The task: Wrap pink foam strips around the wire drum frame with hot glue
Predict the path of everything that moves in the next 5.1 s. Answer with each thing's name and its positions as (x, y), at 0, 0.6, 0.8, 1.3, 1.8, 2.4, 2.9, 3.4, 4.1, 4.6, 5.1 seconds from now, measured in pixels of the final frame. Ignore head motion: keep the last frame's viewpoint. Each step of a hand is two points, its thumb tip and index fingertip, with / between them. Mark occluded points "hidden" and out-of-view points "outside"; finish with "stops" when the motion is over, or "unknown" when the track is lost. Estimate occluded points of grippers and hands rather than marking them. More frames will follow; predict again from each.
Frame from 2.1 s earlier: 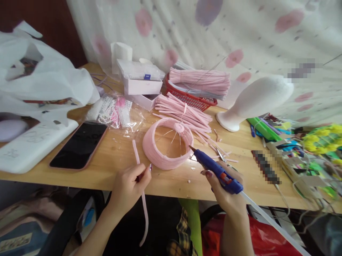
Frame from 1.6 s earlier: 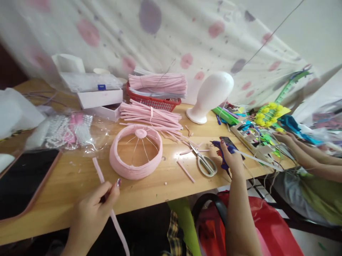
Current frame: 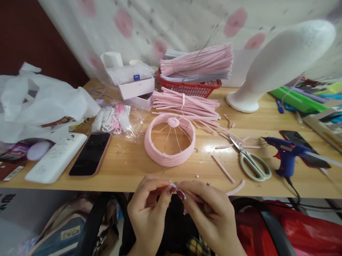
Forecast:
long pink foam strip: (206, 196) (207, 194) (206, 193) (205, 190) (202, 192) (202, 186) (193, 183) (163, 189) (185, 225) (189, 214) (180, 172)
short pink foam offcut: (223, 169) (223, 169) (223, 169) (223, 169) (223, 169) (223, 169) (223, 169) (215, 161) (239, 147) (232, 141) (232, 141)
left hand: (170, 185)/(172, 188) (172, 183)/(177, 179) (172, 184)/(178, 176) (173, 185)/(178, 178) (169, 186)/(171, 186) (165, 187)/(166, 186) (158, 185)/(160, 186) (117, 188)/(116, 185) (130, 209)/(133, 203) (159, 201)/(158, 206) (158, 170)/(157, 161)
right hand: (182, 193)/(173, 189) (184, 188)/(179, 186) (183, 187)/(178, 183) (182, 187)/(176, 184) (177, 191)/(165, 192) (171, 192)/(162, 194) (198, 180)/(190, 180) (231, 167)/(228, 168) (280, 171)/(260, 168) (183, 219)/(171, 196) (185, 174)/(181, 179)

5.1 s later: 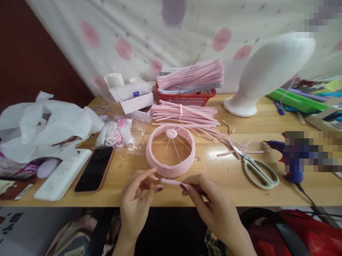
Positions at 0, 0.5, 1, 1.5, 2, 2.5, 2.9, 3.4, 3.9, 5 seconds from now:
long pink foam strip: (181, 184) (173, 170) (173, 170) (176, 171) (177, 172) (174, 171) (174, 171) (173, 170) (173, 169) (172, 167)
left hand: (159, 183)/(158, 173) (160, 169)/(160, 159) (159, 167)/(160, 162) (159, 168)/(164, 167) (159, 171)/(166, 167) (159, 171)/(166, 168) (159, 173)/(167, 168) (163, 171)/(169, 167) stops
right hand: (185, 186)/(182, 191) (179, 174)/(178, 177) (180, 176)/(180, 181) (181, 175)/(183, 182) (184, 176)/(186, 185) (182, 175)/(175, 174) (184, 174)/(178, 174) (180, 174)/(178, 182) (181, 172)/(179, 182) (184, 171)/(176, 170)

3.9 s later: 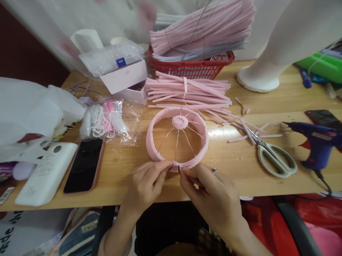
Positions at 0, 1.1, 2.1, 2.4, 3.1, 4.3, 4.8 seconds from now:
right hand: (189, 170)/(187, 182) (196, 175)/(183, 168) (195, 174)/(183, 169) (197, 181)/(184, 172) (200, 176)/(188, 170) (202, 173)/(188, 169) (204, 174)/(189, 169)

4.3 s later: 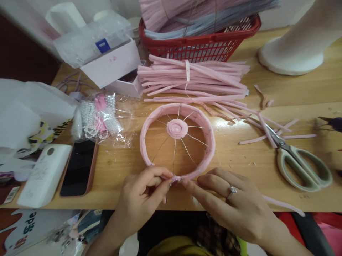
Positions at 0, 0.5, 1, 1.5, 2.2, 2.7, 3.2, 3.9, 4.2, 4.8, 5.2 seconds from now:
long pink foam strip: (181, 180) (180, 179) (205, 178) (220, 166) (210, 168) (196, 169) (192, 169) (192, 169) (183, 170) (181, 171) (184, 174)
pink-wrapped wire drum frame: (177, 142) (177, 141) (176, 144) (181, 155) (174, 159) (174, 151) (177, 151) (175, 152) (174, 151) (171, 150) (172, 154)
left hand: (167, 180)/(172, 182) (167, 177)/(170, 179) (144, 182)/(154, 178) (160, 159)/(155, 138) (150, 157)/(151, 123) (139, 149)/(140, 131) (163, 169)/(154, 172) (161, 171)/(153, 178) (162, 172)/(156, 173) (156, 170)/(153, 181) (163, 181)/(166, 171)
right hand: (202, 188)/(185, 181) (204, 190)/(186, 181) (229, 185)/(215, 180) (235, 168)/(223, 166) (210, 169)/(213, 164) (203, 169)/(196, 168) (203, 168)/(198, 170) (204, 168)/(198, 169) (211, 173)/(190, 173) (207, 169)/(187, 170) (211, 173)/(190, 177)

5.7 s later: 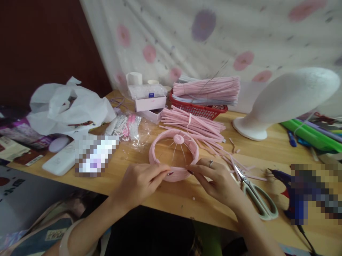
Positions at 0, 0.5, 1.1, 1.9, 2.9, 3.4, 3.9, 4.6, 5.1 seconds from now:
long pink foam strip: (182, 170) (183, 171) (183, 168) (179, 171) (179, 174) (186, 166) (189, 163) stops
pink-wrapped wire drum frame: (174, 155) (175, 156) (176, 156) (177, 157) (177, 161) (193, 156) (196, 153) (193, 151) (192, 150)
left hand: (167, 172)/(168, 173) (171, 166)/(175, 162) (178, 162)/(169, 169) (156, 168)/(149, 181) (135, 167)/(139, 183) (152, 171)/(144, 170) (172, 167)/(178, 165) (170, 167)/(179, 152) (166, 167)/(177, 150)
right hand: (195, 171)/(185, 171) (195, 173)/(183, 170) (193, 175)/(181, 170) (193, 177)/(181, 170) (190, 178)/(182, 175) (194, 172)/(187, 169) (196, 167)/(191, 166) stops

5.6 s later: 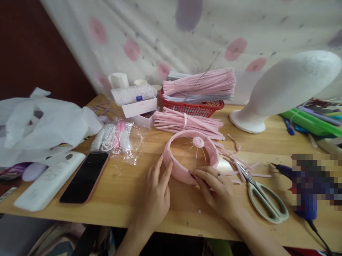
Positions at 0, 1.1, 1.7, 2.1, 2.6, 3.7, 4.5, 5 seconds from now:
pink-wrapped wire drum frame: (191, 156) (190, 152) (190, 151) (191, 151) stops
left hand: (161, 179)/(172, 159) (169, 158)/(168, 160) (171, 154)/(170, 158) (169, 151)/(168, 159) (167, 156)/(164, 165) (169, 158)/(175, 157) (182, 194)/(171, 164) (182, 193)/(170, 162)

